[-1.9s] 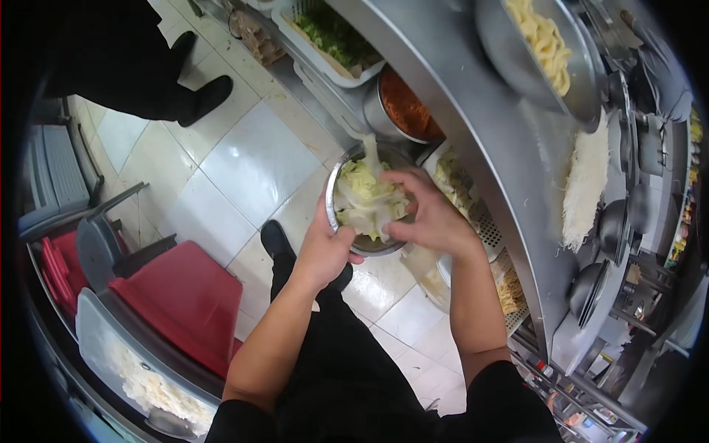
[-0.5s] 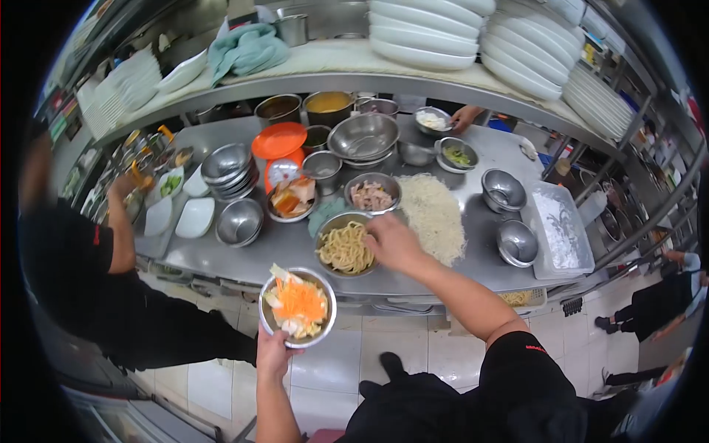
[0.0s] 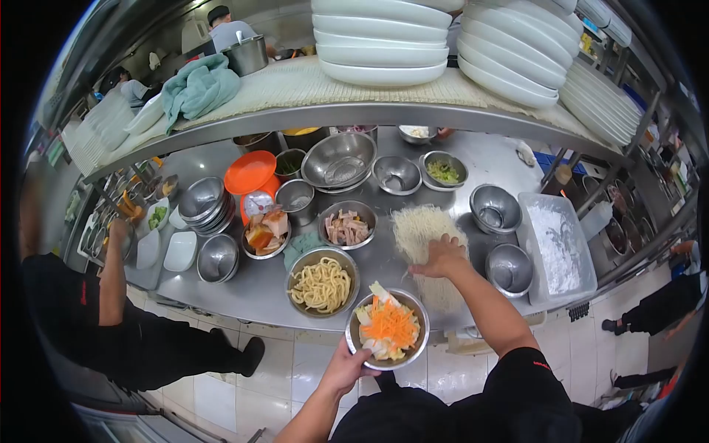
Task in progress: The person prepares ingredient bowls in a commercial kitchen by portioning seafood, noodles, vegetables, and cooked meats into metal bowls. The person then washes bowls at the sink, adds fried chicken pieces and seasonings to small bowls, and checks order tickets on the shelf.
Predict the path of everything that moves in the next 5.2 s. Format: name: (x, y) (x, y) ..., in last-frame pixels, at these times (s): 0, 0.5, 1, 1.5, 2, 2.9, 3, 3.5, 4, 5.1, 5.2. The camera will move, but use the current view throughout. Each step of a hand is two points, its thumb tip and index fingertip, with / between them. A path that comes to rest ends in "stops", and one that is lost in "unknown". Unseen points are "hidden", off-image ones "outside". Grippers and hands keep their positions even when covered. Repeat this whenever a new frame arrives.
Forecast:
steel bowl of cabbage and carrot: (388, 329) (393, 299) stops
small steel bowl: (397, 175) (398, 171) (282, 270) (265, 343) (299, 330) (228, 349) (235, 344) (201, 257) (218, 260) stops
small green wiping cloth: (301, 247) (301, 247) (301, 247) (301, 247) (303, 248) (227, 339) (219, 348) (256, 293) (262, 298) stops
small steel bowl: hidden hidden hidden hidden hidden hidden hidden hidden (383, 141) (298, 156) (229, 178)
left hand: (370, 351)/(363, 332) (353, 363)/(350, 355) (256, 316)/(270, 308) (249, 353)/(257, 341) (286, 341)/(294, 329) (213, 360)/(217, 347) (214, 357)/(217, 340) (187, 277)/(184, 270) (223, 318)/(222, 311) (239, 361)/(239, 363) (236, 357)/(236, 357)
right hand: (414, 268)/(433, 243) (401, 193)/(411, 180) (333, 278)/(322, 262) (260, 309)/(269, 284) (281, 274)/(294, 261) (233, 346)/(219, 331) (225, 358)/(207, 345) (251, 323)/(242, 301) (377, 221)/(394, 207) (330, 172)/(329, 158) (279, 200)/(275, 184)

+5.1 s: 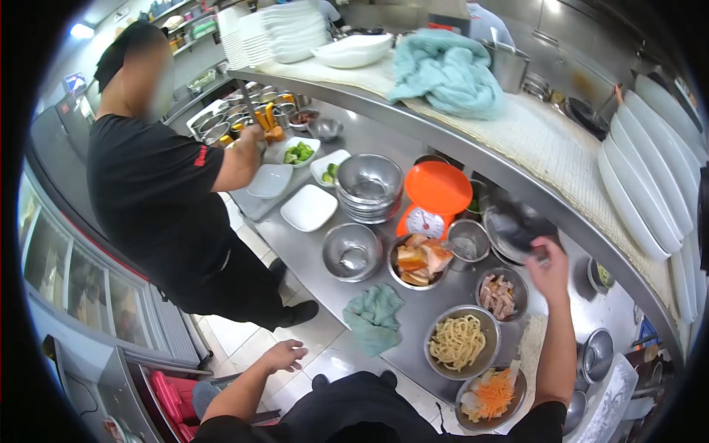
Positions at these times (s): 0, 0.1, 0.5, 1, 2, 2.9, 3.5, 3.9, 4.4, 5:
small steel bowl: (521, 230) (450, 215) (218, 315) (190, 362) (189, 345) (94, 290) (115, 283) (122, 237) (132, 238) (152, 138)
small steel bowl: (326, 128) (326, 128) (326, 128) (326, 128) (318, 114) (119, 279) (125, 282) hidden hidden hidden
left hand: (306, 352)/(301, 347) (307, 348)/(303, 342) (223, 325)/(238, 326) (191, 370)/(194, 368) (184, 361)/(187, 359) (111, 298)/(116, 295) (127, 299)/(131, 297) (127, 255)/(130, 252) (137, 247)/(140, 248) (151, 152)/(153, 151)
right hand: (529, 258)/(537, 244) (477, 264)/(487, 247) (261, 336)/(258, 319) (324, 154)/(331, 152) (310, 126)/(324, 111) (121, 284)/(116, 272) (123, 278)/(119, 271) (151, 221)/(158, 215) (158, 185)/(164, 181) (165, 127)/(172, 125)

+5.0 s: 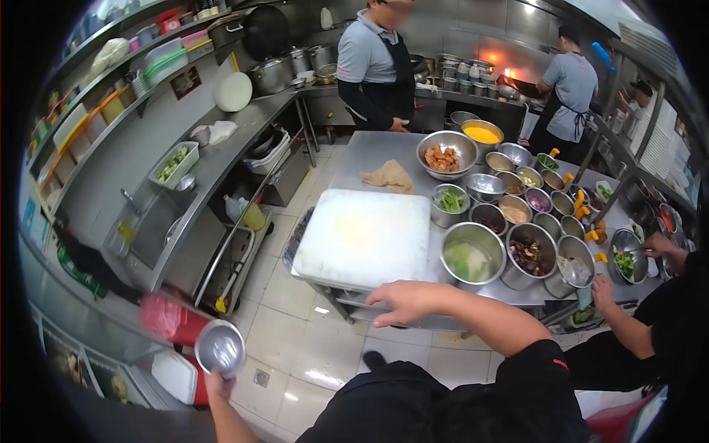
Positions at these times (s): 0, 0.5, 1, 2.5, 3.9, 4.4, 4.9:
small steel bowl: (220, 349) (125, 242) (170, 232) (175, 232) (175, 232) (175, 232) hidden
small steel bowl: (186, 182) (186, 182) (186, 182) hidden hidden (173, 175) (311, 182)
left hand: (220, 370)/(221, 363) (131, 263)/(131, 260) (169, 242)/(168, 245) (161, 224)/(160, 230) (138, 225)/(140, 219) (142, 211)/(143, 208) (231, 168)/(235, 164)
right hand: (377, 325)/(370, 302) (250, 225)/(252, 216) (192, 205)/(200, 199) (163, 227)/(164, 228) (162, 221)/(163, 222) (180, 178)/(173, 171) (321, 189)/(333, 182)

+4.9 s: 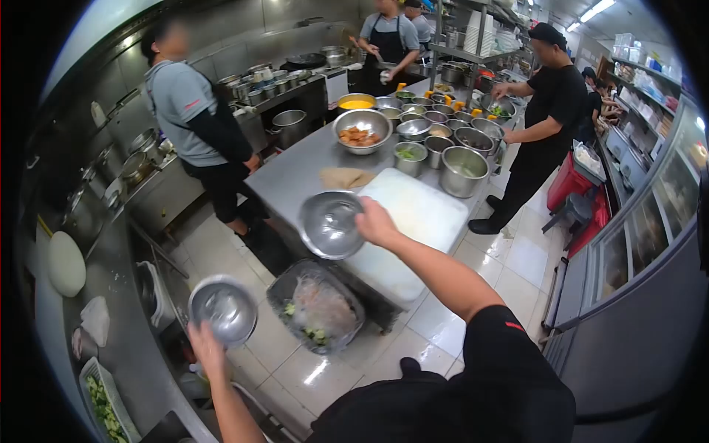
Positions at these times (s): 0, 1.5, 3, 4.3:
small steel bowl: (333, 225) (429, 142) (482, 119) (540, 124)
small steel bowl: (223, 311) (396, 159) (305, 245) (456, 111)
fried chicken pieces: (358, 137) (359, 125) (484, 118) (541, 121)
left hand: (203, 325)/(194, 318) (341, 124)/(339, 130) (331, 226)/(321, 224) (473, 93)/(468, 92)
right hand: (357, 217)/(357, 203) (453, 149)/(451, 140) (500, 133)/(502, 124) (555, 132)/(553, 125)

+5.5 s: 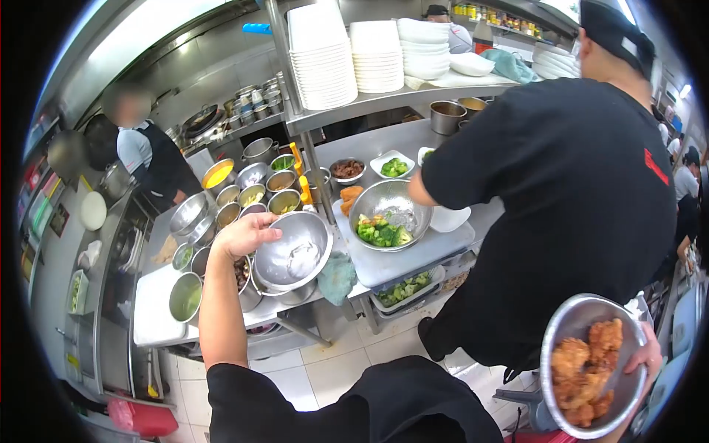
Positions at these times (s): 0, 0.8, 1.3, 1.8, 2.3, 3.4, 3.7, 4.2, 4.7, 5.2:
small steel bowl: (594, 365) (471, 179) (509, 199) (500, 190) stops
small steel bowl: (291, 251) (252, 267) (302, 243) (272, 272) (150, 273) (165, 284) (162, 308) (163, 280) (227, 241) (210, 251)
fried chicken pieces: (585, 372) (468, 183) (509, 202) (501, 193) stops
pinch of dried red chilies: hidden hidden hidden hidden hidden hidden (206, 271) (187, 238) (212, 228) (201, 235)
left hand: (278, 236)/(284, 230) (247, 240)/(249, 234) (310, 210)/(311, 204) (279, 235)/(279, 232) (148, 269)/(149, 267) (146, 272)/(147, 270) (147, 293)/(147, 291) (152, 269)/(147, 267) (195, 228)/(198, 222) (183, 240)/(184, 230)
right hand: (620, 374)/(622, 367) (471, 205)/(485, 200) (508, 219)/(516, 216) (518, 200)/(521, 187) (353, 176)/(349, 169) (198, 245)/(198, 244) (207, 272)/(207, 272) (189, 246)/(192, 246) (205, 205)/(201, 202) (255, 172)/(256, 172)

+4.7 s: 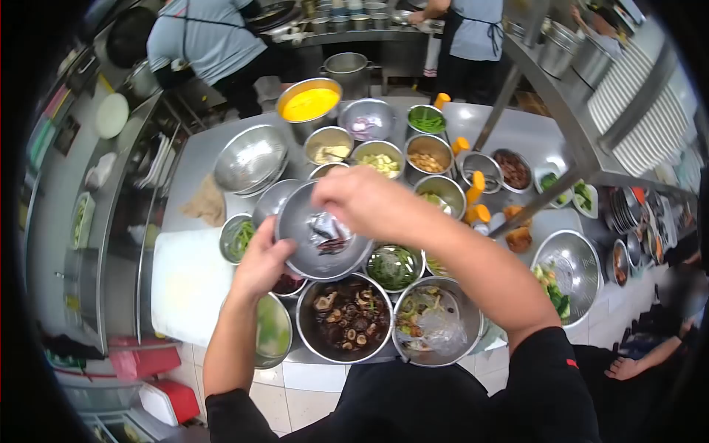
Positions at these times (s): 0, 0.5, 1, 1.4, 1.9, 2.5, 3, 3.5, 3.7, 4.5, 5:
small steel bowl: (323, 229) (287, 232) (269, 268) (283, 242) (358, 202) (518, 278) (584, 386) (584, 426) outside hidden (658, 328)
pinch of dried red chilies: (330, 244) (298, 245) (283, 277) (295, 255) (366, 219) (517, 297) (577, 397) (576, 437) outside hidden (656, 332)
pinch of golden garlic cloves: hidden hidden (423, 162) (417, 137) (355, 219) (508, 293) (572, 393) (570, 437) outside hidden (656, 329)
left hand: (293, 241)/(294, 219) (259, 253)/(259, 224) (243, 288)/(240, 263) (258, 259)/(258, 237) (323, 217)/(328, 193) (479, 253)/(489, 236) (596, 305)/(593, 283) (620, 300)/(613, 286) (621, 325)/(617, 314) (562, 414)/(549, 405) (567, 374)/(558, 366)
right hand: (333, 212)/(322, 203) (422, 148)/(420, 145) (425, 163)/(425, 161) (409, 145)/(410, 144) (401, 173)/(403, 162) (526, 337)/(549, 307) (576, 421)/(598, 398) outside/(601, 425) unknown

